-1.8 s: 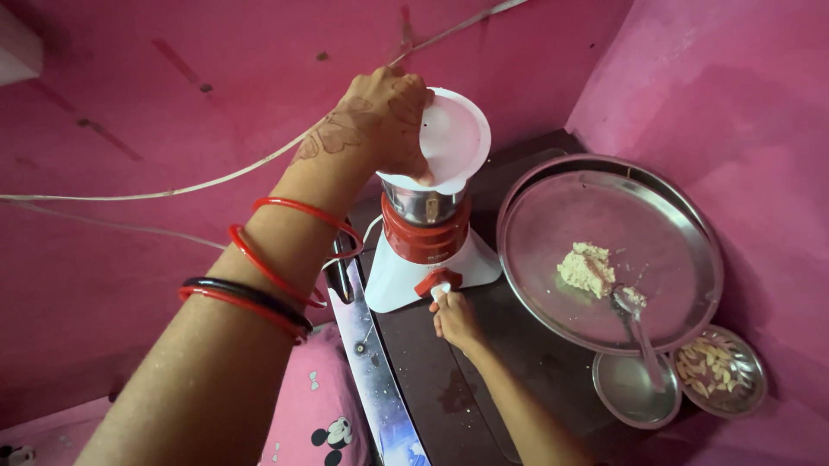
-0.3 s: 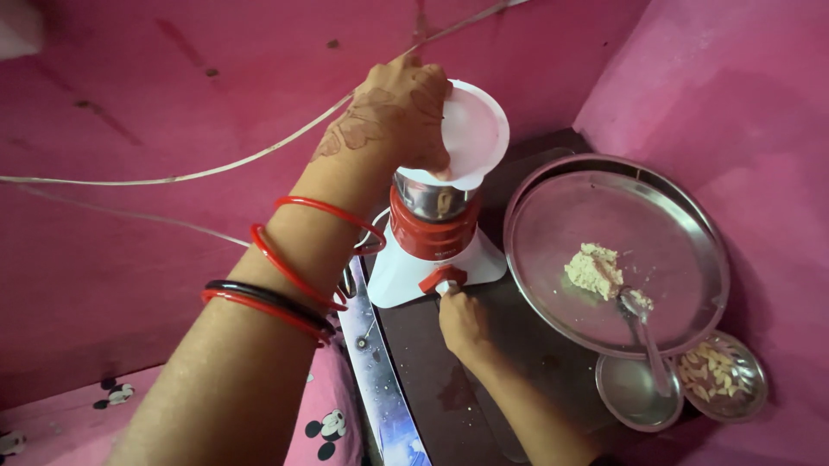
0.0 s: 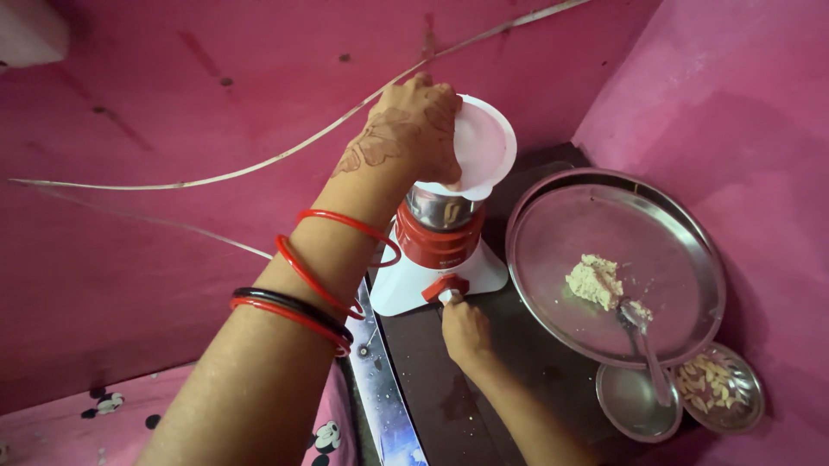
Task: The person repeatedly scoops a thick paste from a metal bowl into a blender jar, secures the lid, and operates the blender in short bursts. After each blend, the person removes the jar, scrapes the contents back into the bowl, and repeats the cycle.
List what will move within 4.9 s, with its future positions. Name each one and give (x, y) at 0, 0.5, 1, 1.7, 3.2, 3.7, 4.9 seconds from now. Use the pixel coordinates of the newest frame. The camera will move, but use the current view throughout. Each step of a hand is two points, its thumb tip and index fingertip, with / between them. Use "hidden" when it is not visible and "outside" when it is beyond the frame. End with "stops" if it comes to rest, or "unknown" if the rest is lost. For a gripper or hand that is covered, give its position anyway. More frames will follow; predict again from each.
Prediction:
right hand: (448, 302)/(459, 307) (451, 302)/(455, 305) (448, 297)/(444, 317) stops

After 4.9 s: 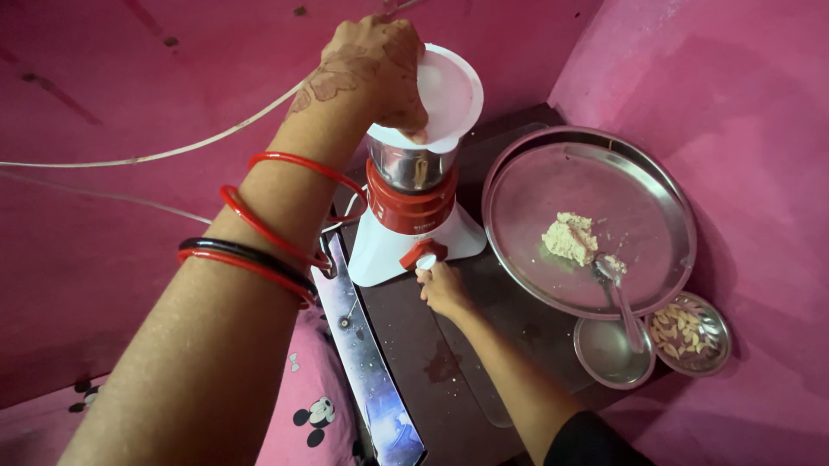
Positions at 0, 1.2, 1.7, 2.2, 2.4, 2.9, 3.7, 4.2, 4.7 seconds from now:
left hand: (414, 140)/(406, 76) (416, 140)/(412, 56) (418, 141)/(412, 58) (419, 139)/(412, 60) (420, 140)/(415, 53) (420, 140)/(413, 54) (417, 143)/(415, 57) (427, 140)/(411, 58) (435, 138)/(391, 12)
right hand: (419, 271)/(423, 283) (426, 270)/(432, 273) (428, 265)/(426, 283) (428, 265)/(426, 284) (427, 263)/(425, 282) (427, 266)/(425, 285) (428, 268)/(426, 284) (430, 275)/(436, 277) (450, 170)/(453, 182)

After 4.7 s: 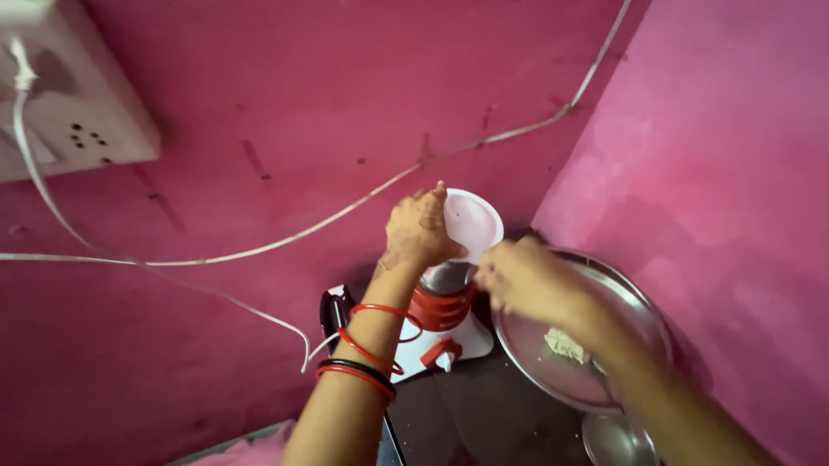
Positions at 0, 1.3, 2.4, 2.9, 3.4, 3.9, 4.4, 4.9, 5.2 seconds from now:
steel blender jar: (446, 274) hidden (473, 369) (473, 429) (479, 426) (485, 422) (491, 423) (459, 451) (453, 444)
white plastic jar lid: (462, 225) hidden (484, 357) (482, 419) (487, 416) (493, 414) (579, 412) (523, 447) (532, 441)
left hand: (466, 256)/(441, 179) (466, 260)/(418, 198) (463, 370)/(436, 319) (502, 455)/(456, 390) (455, 436)/(450, 392) (501, 464)/(452, 393) outside/(450, 390) outside/(421, 427) outside/(417, 418)
right hand: (486, 277)/(486, 286) (157, 99)/(139, 79) (533, 329)/(527, 333) outside/(505, 394) (517, 461)/(494, 416) (523, 459)/(499, 414) (618, 447)/(602, 431) outside (614, 437)/(616, 423)

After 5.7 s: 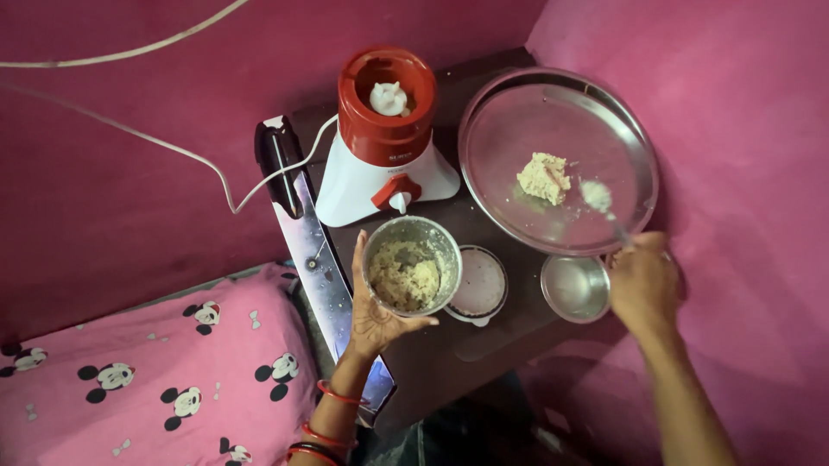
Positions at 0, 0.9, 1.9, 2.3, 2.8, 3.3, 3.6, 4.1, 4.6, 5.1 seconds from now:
steel blender jar: (412, 267) (448, 299) (456, 300) (443, 284) (433, 279) (442, 290) (437, 285) (471, 286) (466, 295) (463, 277)
steel spoon: (617, 225) (447, 314) (450, 312) (465, 308) (456, 275) (459, 282) (462, 287) (479, 285) (474, 310) (488, 294)
left hand: (429, 327)/(366, 236) (438, 339)/(424, 258) (453, 336)/(421, 258) (450, 327)/(404, 253) (440, 334)/(400, 250) (440, 336)/(416, 255) (439, 331)/(407, 252) (464, 340)/(436, 249) (464, 315)/(458, 265) (463, 303)/(427, 243)
right hand: (632, 260)/(636, 256) (475, 333)/(453, 312) (467, 318)/(473, 327) (492, 314)/(468, 314) (478, 296)/(475, 274) (440, 289)/(440, 283) (497, 303)/(460, 289) (505, 297)/(488, 268) (484, 312)/(492, 324) (516, 297)/(498, 295)

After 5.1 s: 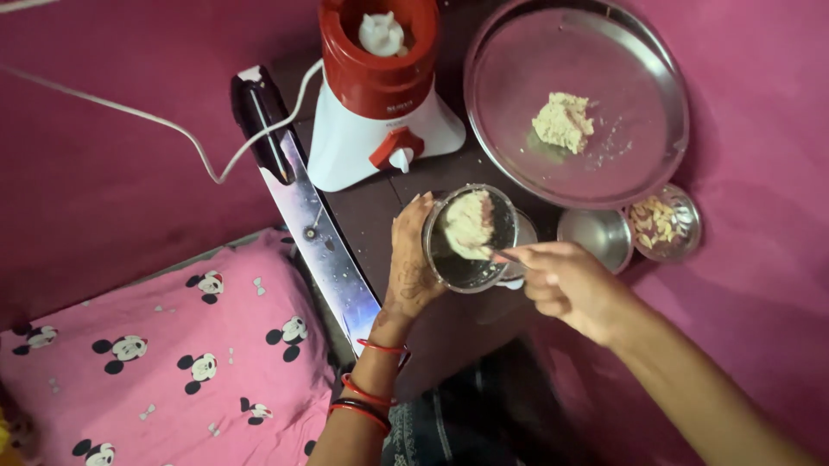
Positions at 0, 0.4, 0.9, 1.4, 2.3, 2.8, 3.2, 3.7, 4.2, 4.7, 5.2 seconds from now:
steel blender jar: (470, 238) (462, 226) (455, 211) (457, 212) (471, 217) (463, 221) (457, 224) (442, 206) (441, 201) stops
white plastic jar lid: (518, 243) (518, 243) (518, 243) (518, 243) (518, 243) (518, 243) (518, 243) (518, 243) (518, 243) (527, 264) (509, 226)
steel spoon: (499, 255) (492, 249) (493, 239) (491, 231) (484, 200) (510, 188) (491, 237) (623, 173) (588, 172) stops
left hand: (471, 265)/(430, 202) (464, 274)/(412, 194) (400, 241)/(411, 182) (471, 265)/(407, 183) (469, 266)/(430, 186) (473, 267)/(423, 189) (466, 267)/(421, 188) (466, 261)/(406, 180) (460, 256)/(401, 174) (462, 251)/(398, 172) (417, 268)/(356, 192)
right hand: (526, 257)/(507, 255) (514, 274)/(504, 251) (520, 274)/(509, 243) (509, 265)/(502, 234) (514, 242)/(497, 201) (541, 227)/(536, 202) (526, 255)/(511, 238) (626, 196)/(629, 179) (529, 278)/(529, 270) (523, 290)/(524, 288) (515, 215)/(522, 214)

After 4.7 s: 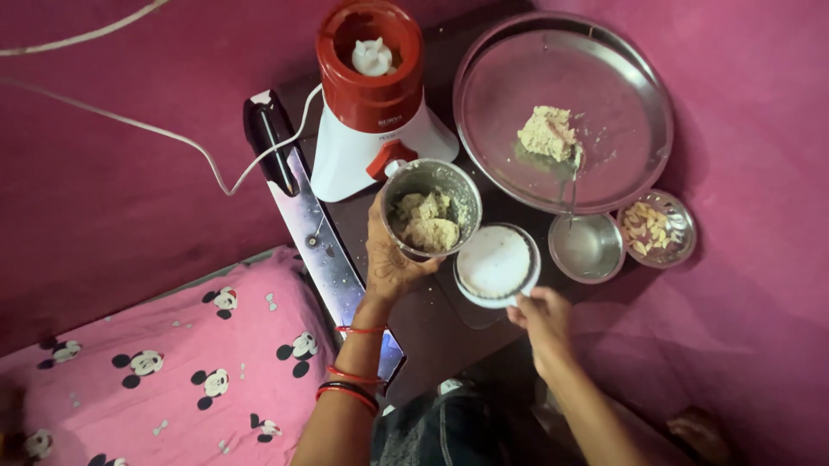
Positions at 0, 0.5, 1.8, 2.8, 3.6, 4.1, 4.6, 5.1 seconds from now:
steel blender jar: (430, 208) (430, 209) (425, 213) (379, 41) (354, 20) (369, 24) (375, 24) hidden
white plastic jar lid: (497, 265) (413, 196) (402, 191) outside outside outside outside outside
left hand: (453, 258)/(392, 184) (411, 275)/(353, 204) (387, 205)/(375, 170) outside outside outside outside outside
right hand: (521, 297)/(522, 295) (498, 222)/(504, 221) (457, 211)/(459, 157) outside outside outside outside outside

